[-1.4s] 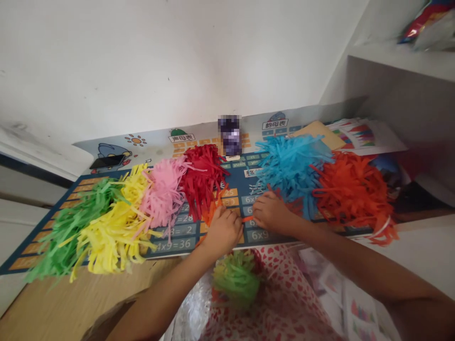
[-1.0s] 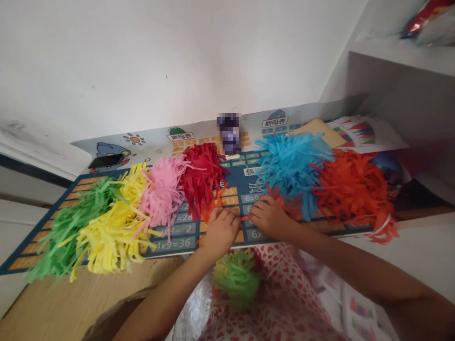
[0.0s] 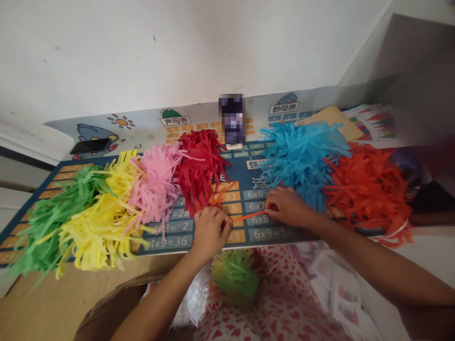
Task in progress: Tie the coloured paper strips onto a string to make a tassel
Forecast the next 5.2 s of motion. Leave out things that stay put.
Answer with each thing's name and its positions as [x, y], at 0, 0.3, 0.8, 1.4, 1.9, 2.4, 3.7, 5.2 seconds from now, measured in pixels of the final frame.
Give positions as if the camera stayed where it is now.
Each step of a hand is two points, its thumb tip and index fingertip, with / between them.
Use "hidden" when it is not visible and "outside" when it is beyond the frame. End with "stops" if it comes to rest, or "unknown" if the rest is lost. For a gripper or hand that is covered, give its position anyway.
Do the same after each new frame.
orange fringed paper strip: [247, 216] [252, 216] [249, 213] [274, 276] [261, 279] [247, 257] [234, 272] [235, 277]
left hand: [229, 220]/[228, 222] [241, 226]/[248, 221] [249, 218]/[246, 221] [246, 254]/[256, 251] [244, 247]/[250, 249] [246, 244]/[247, 242] [233, 233]/[237, 241] [238, 235]/[244, 233]
right hand: [266, 209]/[268, 210] [263, 210]/[262, 211] [253, 214]/[256, 218] [254, 254]/[255, 255] [246, 243]/[248, 237] [249, 235]/[253, 238] [276, 163]/[274, 160] [246, 230]/[245, 231]

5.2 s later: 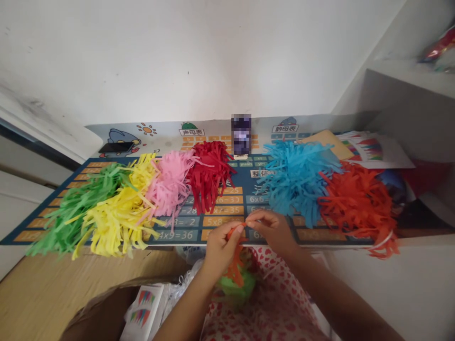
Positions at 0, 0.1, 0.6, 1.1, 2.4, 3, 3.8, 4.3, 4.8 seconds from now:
orange fringed paper strip: [236, 261] [237, 261] [240, 253] [238, 254] [263, 253] [267, 264] [269, 270] [263, 286] [248, 269]
white string: [385, 242] [385, 242] [385, 242] [385, 242] [385, 242] [388, 235] [404, 249] [280, 231] [256, 237]
left hand: [241, 226]/[246, 227] [242, 227]/[248, 229] [246, 233]/[250, 239] [248, 238]/[248, 238] [258, 230]/[258, 229] [270, 243]/[274, 245] [279, 246]/[278, 249] [283, 255]/[277, 260] [250, 229]/[246, 227]
right hand: [248, 222]/[247, 223] [249, 223]/[247, 225] [251, 229]/[250, 230] [250, 231]/[252, 237] [269, 227]/[265, 228] [372, 237]/[363, 238] [402, 247]/[392, 245] [282, 233]/[283, 242] [266, 239]/[266, 247]

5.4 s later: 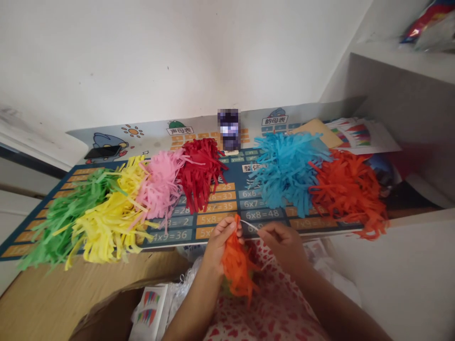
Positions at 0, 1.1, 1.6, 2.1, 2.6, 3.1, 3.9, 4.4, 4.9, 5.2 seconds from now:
orange fringed paper strip: [238, 262] [241, 245] [231, 248] [235, 245] [239, 243] [242, 249] [245, 261] stops
blue fringed paper strip: hidden hidden hidden hidden hidden [326, 109] [227, 197] [223, 204] [242, 207] [245, 212]
white string: [252, 227] [245, 225] [289, 210] [354, 188] [340, 196] stops
green and yellow paper tassel: [240, 280] [240, 280] [217, 263] [218, 257] [220, 252] [222, 259] [226, 272] stops
left hand: [238, 225]/[234, 225] [248, 240]/[248, 232] [257, 266]/[261, 273] unknown
right hand: [260, 231]/[261, 241] [250, 231]/[248, 237] unknown

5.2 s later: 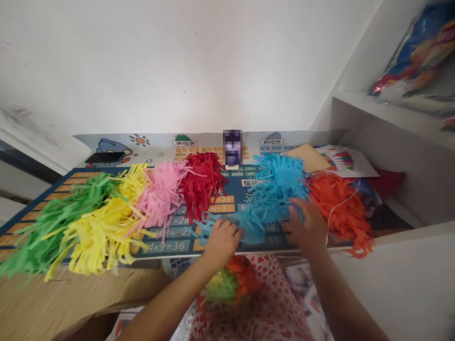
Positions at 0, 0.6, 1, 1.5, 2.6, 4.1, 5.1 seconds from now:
left hand: [240, 233]/[242, 231] [232, 238]/[233, 237] [233, 246]/[232, 225] [231, 228]/[229, 230] [230, 222]/[227, 225] [240, 233]/[236, 231] [226, 220]/[227, 225]
right hand: [291, 209]/[287, 200] [251, 246]/[248, 238] [249, 235]/[248, 235] [251, 219]/[251, 221] [248, 216]/[250, 217] [252, 225]/[254, 228] [250, 212]/[252, 216]

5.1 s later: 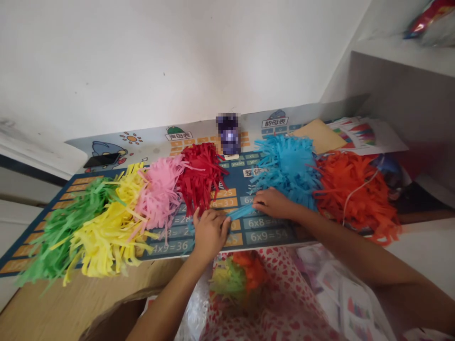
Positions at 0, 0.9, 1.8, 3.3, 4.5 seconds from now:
left hand: [228, 218]/[229, 222] [231, 217]/[234, 215] [232, 223]/[234, 220] [239, 220]/[236, 222] [226, 219]/[225, 221]

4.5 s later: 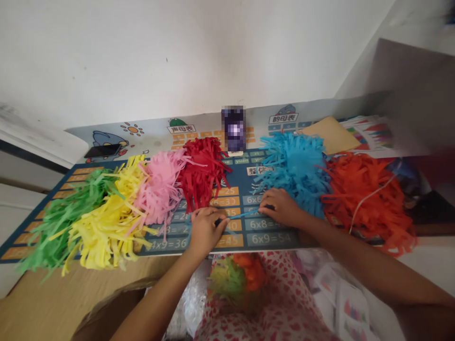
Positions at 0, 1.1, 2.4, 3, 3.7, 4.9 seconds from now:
blue fringed paper strip: [243, 216] [246, 210] [247, 276] [245, 265] [221, 281] [238, 245]
left hand: [227, 217]/[226, 220] [244, 216]/[244, 215] [236, 246]/[240, 245] [243, 244]/[244, 251] [210, 232]/[214, 239] [238, 242]/[242, 240]
right hand: [258, 209]/[261, 210] [250, 210]/[254, 212] [244, 237]/[248, 239] [247, 235]/[251, 240] [260, 165]/[260, 163] [247, 238]/[244, 238]

